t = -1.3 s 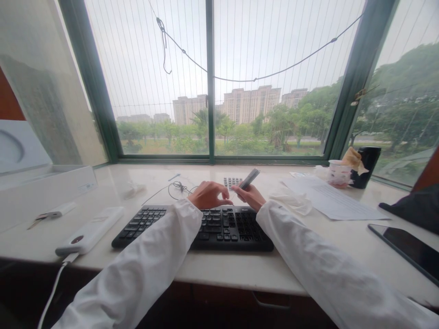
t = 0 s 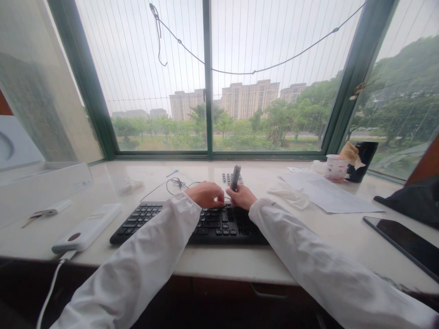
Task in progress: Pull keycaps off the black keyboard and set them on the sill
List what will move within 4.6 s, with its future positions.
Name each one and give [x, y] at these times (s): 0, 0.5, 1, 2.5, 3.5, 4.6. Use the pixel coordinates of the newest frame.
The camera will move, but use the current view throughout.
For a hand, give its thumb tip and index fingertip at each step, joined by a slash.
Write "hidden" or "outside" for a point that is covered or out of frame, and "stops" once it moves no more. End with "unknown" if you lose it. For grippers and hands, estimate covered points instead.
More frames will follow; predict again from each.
left hand: [222, 204]/[221, 205] [222, 204]/[222, 204] [223, 205]/[222, 205] [222, 205]/[223, 204] [223, 206]/[222, 204] [223, 195]/[225, 194]
right hand: [227, 192]/[231, 197] [225, 189]/[227, 195] [223, 189]/[230, 196] [223, 190]/[228, 195] [225, 188]/[228, 193] [230, 182]/[233, 191]

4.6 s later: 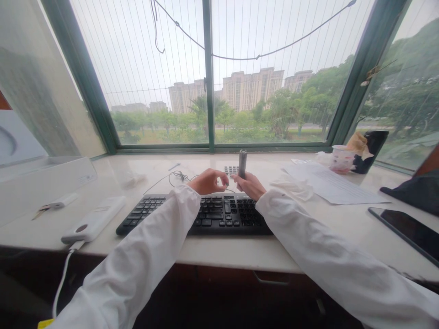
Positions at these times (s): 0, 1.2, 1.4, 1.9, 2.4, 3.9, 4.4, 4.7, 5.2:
gray keycap prying tool: [242, 167] [260, 159] [262, 158] [257, 161] [258, 160] [258, 161] [258, 163] [256, 167] [256, 166]
small black keycap: [226, 186] [224, 173] [221, 173] [216, 172] hidden hidden hidden hidden hidden
left hand: [226, 188]/[228, 186] [225, 174]/[224, 172] [222, 174]/[221, 173] [217, 173]/[216, 172] [221, 166]/[220, 165] [239, 160]/[236, 161] [246, 190]/[238, 188] [247, 191]/[237, 189] [241, 189]/[234, 186]

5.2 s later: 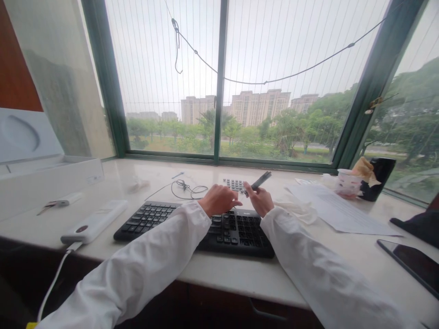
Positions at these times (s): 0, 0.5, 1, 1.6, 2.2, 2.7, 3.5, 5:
gray keycap prying tool: [258, 183] [251, 193] [255, 187] [255, 186] [246, 189] [242, 192] [241, 191] [236, 193]
left hand: [242, 204]/[235, 201] [234, 195]/[227, 199] [232, 194]/[231, 197] [234, 196]/[237, 199] [228, 214]/[225, 210] [225, 217]/[226, 214] stops
right hand: [244, 183]/[245, 198] [233, 195]/[238, 194] [240, 185]/[244, 202] [237, 189]/[240, 197] [235, 196]/[241, 210] [233, 201]/[237, 210] [232, 201]/[237, 209] [227, 202]/[229, 210]

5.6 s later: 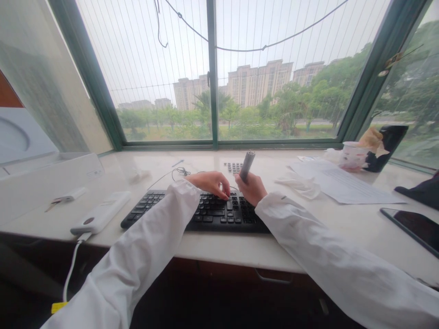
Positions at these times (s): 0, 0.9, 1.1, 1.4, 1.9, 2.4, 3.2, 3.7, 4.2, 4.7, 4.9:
gray keycap prying tool: [246, 168] [239, 171] [239, 170] [241, 171] [241, 171] [249, 165] [264, 161] [262, 165] [269, 162] [251, 170] [249, 171]
left hand: [227, 200]/[229, 196] [228, 200]/[229, 196] [228, 200]/[229, 197] [228, 200]/[229, 196] [228, 200]/[229, 196] [238, 192]/[232, 192] [245, 191]/[237, 191] [242, 186]/[233, 194] [239, 191]/[232, 194] [229, 200]/[228, 196] [228, 200]/[228, 196]
right hand: [236, 176]/[240, 184] [233, 179]/[237, 189] [233, 179]/[235, 189] [232, 179]/[232, 190] [233, 184]/[234, 191] [236, 167]/[240, 178] [252, 153]/[260, 171] [261, 148]/[256, 169] [255, 154]/[264, 172] [239, 165]/[247, 176] [237, 167]/[245, 177]

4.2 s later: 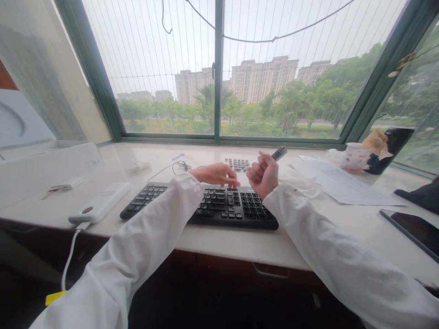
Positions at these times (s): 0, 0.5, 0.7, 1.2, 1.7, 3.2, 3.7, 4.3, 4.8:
gray keycap prying tool: [273, 159] [253, 167] [251, 167] [250, 167] [249, 167] [253, 167] [250, 166] [248, 168] [245, 166]
left hand: [241, 187]/[233, 190] [229, 196]/[229, 192] stops
right hand: [259, 151]/[267, 169] [242, 161]/[249, 172] [240, 163]/[247, 173] [238, 165]/[243, 174] [237, 165]/[244, 176] [241, 164]/[247, 174] [239, 164]/[245, 174] [237, 166]/[245, 174] [233, 164]/[241, 176]

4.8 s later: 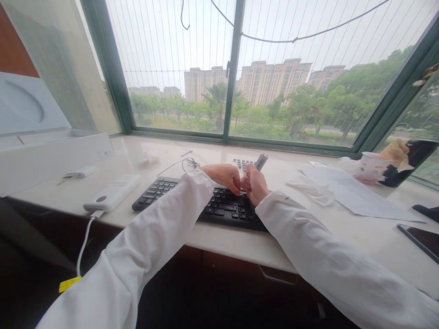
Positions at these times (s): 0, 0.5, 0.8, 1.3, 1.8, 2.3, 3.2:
gray keycap prying tool: [258, 167] [253, 166] [253, 167] [254, 167] [252, 167] [251, 168] [248, 169]
right hand: [245, 164]/[253, 177] [238, 163]/[245, 178] [240, 163]/[244, 179] [241, 163]/[245, 179] [240, 163]/[243, 179] [238, 165]/[242, 179] [238, 164]/[239, 180]

